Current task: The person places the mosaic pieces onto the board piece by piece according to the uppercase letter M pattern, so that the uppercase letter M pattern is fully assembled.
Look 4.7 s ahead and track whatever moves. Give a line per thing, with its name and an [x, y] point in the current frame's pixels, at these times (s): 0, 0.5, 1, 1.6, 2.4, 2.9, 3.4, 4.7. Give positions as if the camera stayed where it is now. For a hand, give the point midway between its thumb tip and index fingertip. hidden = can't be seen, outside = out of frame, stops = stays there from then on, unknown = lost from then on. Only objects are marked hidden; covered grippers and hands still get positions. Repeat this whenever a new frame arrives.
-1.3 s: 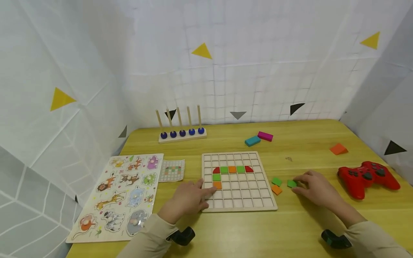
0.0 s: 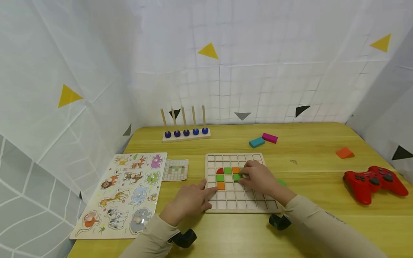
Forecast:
green square mosaic tile: [282, 183] [282, 183] [282, 183] [281, 185] [283, 181] [268, 177] [263, 177] [255, 178]
right hand: [244, 179] [245, 180] [280, 176] [286, 183] [289, 184] [275, 180] [270, 180] [261, 178]

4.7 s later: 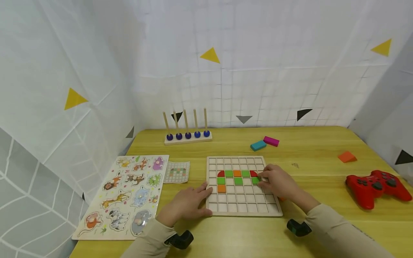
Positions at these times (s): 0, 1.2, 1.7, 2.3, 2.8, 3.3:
orange square mosaic tile: hidden [280, 196] [282, 194] [261, 188] stops
right hand: [262, 181] [284, 197] [287, 196] [269, 191] [265, 192] [265, 191]

